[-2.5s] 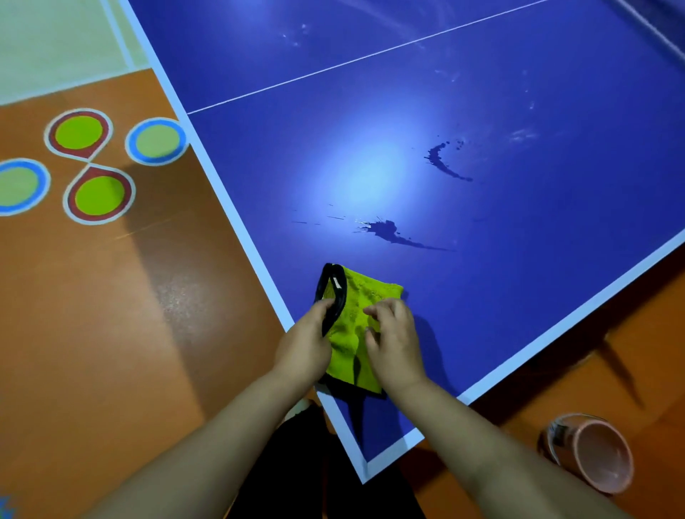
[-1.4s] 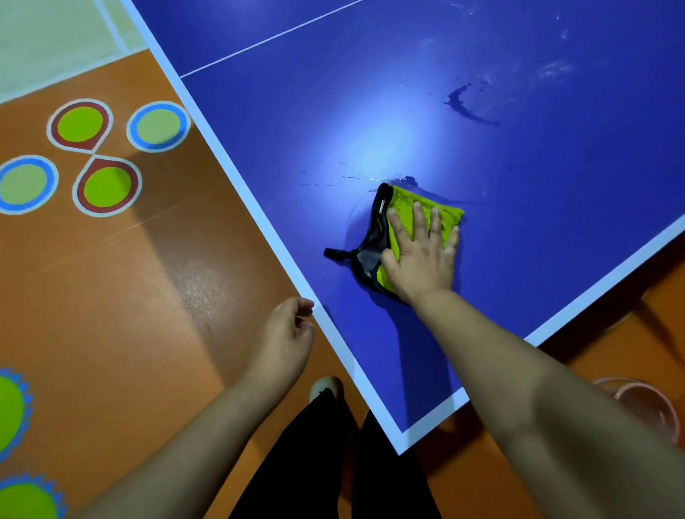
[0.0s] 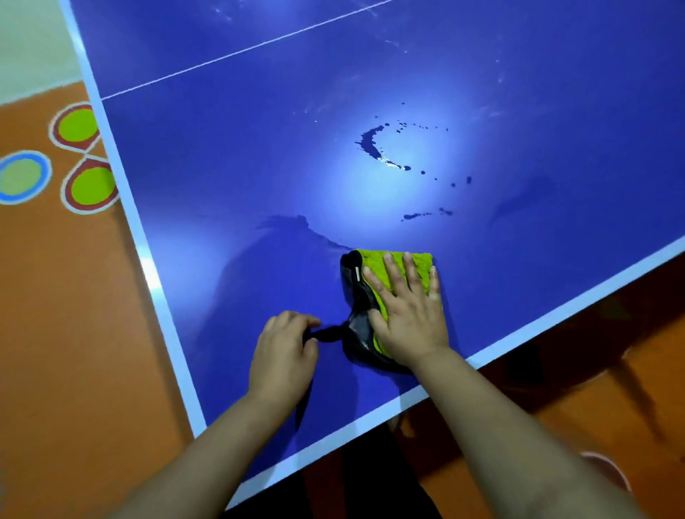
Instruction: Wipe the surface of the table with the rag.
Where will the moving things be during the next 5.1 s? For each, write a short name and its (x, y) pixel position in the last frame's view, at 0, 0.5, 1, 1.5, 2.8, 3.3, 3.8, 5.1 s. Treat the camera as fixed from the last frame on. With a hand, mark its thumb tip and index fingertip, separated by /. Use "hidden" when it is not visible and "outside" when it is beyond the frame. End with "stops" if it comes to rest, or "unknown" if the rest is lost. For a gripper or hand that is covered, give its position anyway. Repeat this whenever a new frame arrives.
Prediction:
green rag with black trim: (390, 308) (344, 352) (253, 423) (178, 242) (188, 205) (284, 386) (269, 312) (223, 122)
left hand: (305, 339)/(314, 323) (209, 433)/(201, 408) (160, 468)/(155, 445) (159, 307)/(113, 288) (149, 258)/(121, 258) (166, 375)/(144, 355) (183, 336)/(165, 313) (241, 197)/(184, 169)
right hand: (376, 302)/(373, 262) (316, 365)/(305, 321) (226, 444)/(201, 408) (156, 257)/(126, 234) (173, 226)/(145, 205) (272, 412)/(235, 381) (234, 324)/(228, 284) (201, 135)/(184, 112)

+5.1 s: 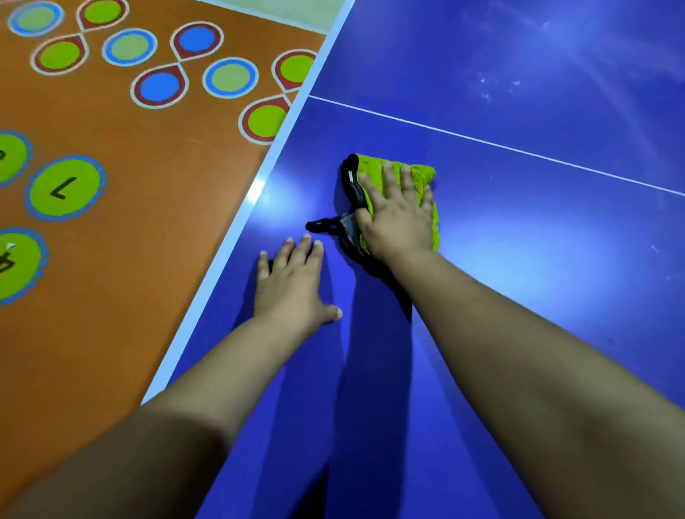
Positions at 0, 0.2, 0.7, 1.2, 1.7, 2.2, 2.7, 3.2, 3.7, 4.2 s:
green rag with black trim: (392, 210) (386, 285) outside outside (435, 279) (450, 143) (474, 222) (464, 477) outside (519, 421)
left hand: (340, 303)/(315, 233) (330, 309)/(319, 266) (192, 501)/(210, 432) (233, 518)/(245, 450) (387, 356)/(352, 291) (429, 351)/(374, 272) (422, 352)/(376, 277) (352, 497)/(327, 435) outside (448, 477)/(430, 413)
right hand: (360, 208)/(364, 173) (353, 283)/(359, 241) outside/(304, 490) outside/(348, 474) (398, 264)/(418, 224) (411, 142)/(425, 111) (444, 224)/(449, 187) (421, 469)/(433, 408) outside (482, 393)/(504, 347)

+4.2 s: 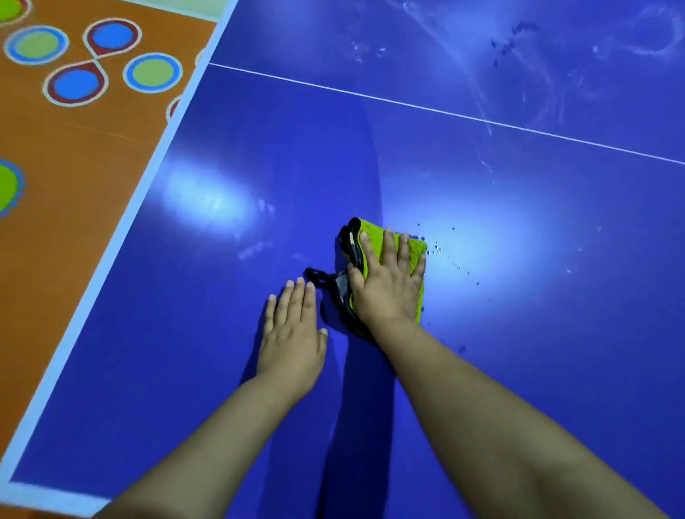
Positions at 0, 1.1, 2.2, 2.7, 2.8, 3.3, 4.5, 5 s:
green rag with black trim: (381, 280) (399, 142) outside (450, 330) (452, 279) (441, 147) (505, 354) outside
left hand: (323, 315)/(304, 270) (387, 251)/(350, 196) (360, 429)/(349, 375) (399, 340)/(387, 293) (411, 312)/(397, 267) (459, 271)/(416, 218) (446, 363)/(452, 308) (456, 456)/(459, 394)
right hand: (353, 264)/(367, 230) (380, 145)/(379, 117) outside/(412, 467) (420, 306)/(434, 269) (423, 264)/(435, 230) (418, 134)/(425, 110) (483, 360)/(478, 316) outside/(496, 489)

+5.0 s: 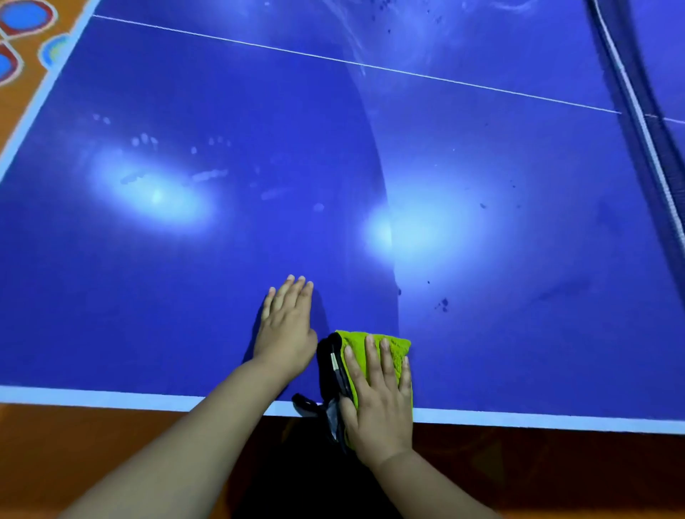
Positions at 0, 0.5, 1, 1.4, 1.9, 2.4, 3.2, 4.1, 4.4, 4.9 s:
green rag with black trim: (369, 392) (371, 250) (365, 118) (362, 73) (387, 133) (415, 265) (433, 300) (409, 92) (410, 88) (450, 176)
left hand: (304, 317)/(308, 269) (323, 231)/(309, 199) (366, 192)/(323, 152) (367, 197)/(325, 149) (369, 200)/(327, 156) (356, 262)/(354, 225) (388, 263)/(370, 237) (422, 203)/(380, 151) (421, 206)/(382, 154) (421, 207)/(381, 163)
right hand: (343, 397)/(349, 349) (347, 233)/(356, 201) (341, 108)/(350, 86) (345, 64)/(344, 44) (371, 136)/(370, 109) (398, 264)/(397, 229) (409, 288)/(418, 254) (390, 83)/(395, 62) (399, 83)/(394, 62) (435, 180)/(433, 150)

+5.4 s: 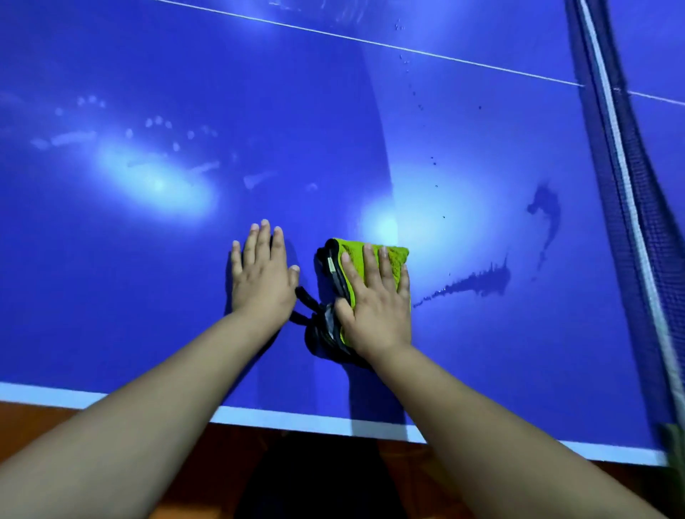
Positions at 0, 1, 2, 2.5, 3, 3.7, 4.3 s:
green rag with black trim: (364, 301) (391, 174) (397, 86) (435, 209) (458, 387) (463, 226) (438, 87)
left hand: (291, 259)/(272, 221) (355, 169)/(328, 144) (383, 178)/(336, 122) (367, 206)/(343, 168) (383, 309)/(355, 273) (421, 208)/(395, 179) (448, 188)/(398, 137)
right hand: (341, 299)/(347, 253) (366, 161)/(376, 128) (381, 83)/(378, 57) (416, 212)/(416, 175) (436, 388)/(440, 336) (439, 208)/(450, 172) (418, 75)/(425, 49)

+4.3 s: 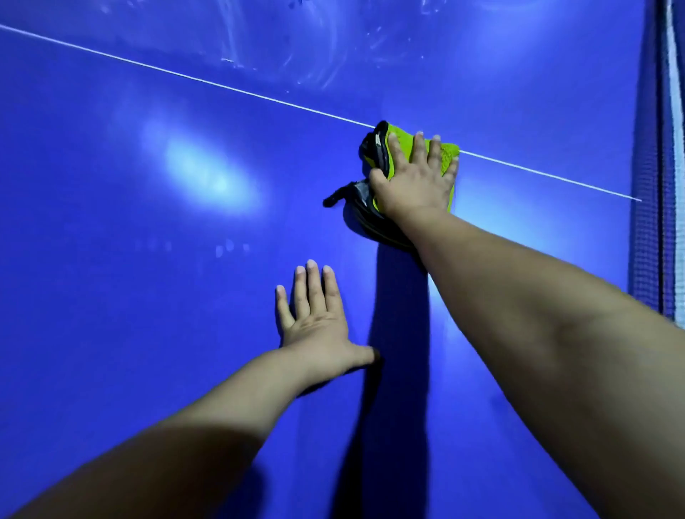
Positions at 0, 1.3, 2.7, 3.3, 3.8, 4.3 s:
green rag with black trim: (408, 184) outside (488, 211) (497, 204) (522, 433) outside
left hand: (377, 348)/(320, 263) (383, 495)/(356, 407) (446, 322)/(409, 255) (437, 340)/(410, 256) (442, 353)/(421, 288) outside/(442, 451)
right hand: (378, 170)/(397, 133) outside/(407, 504) (462, 195)/(482, 158) (478, 194)/(486, 156) (498, 436)/(507, 366) outside

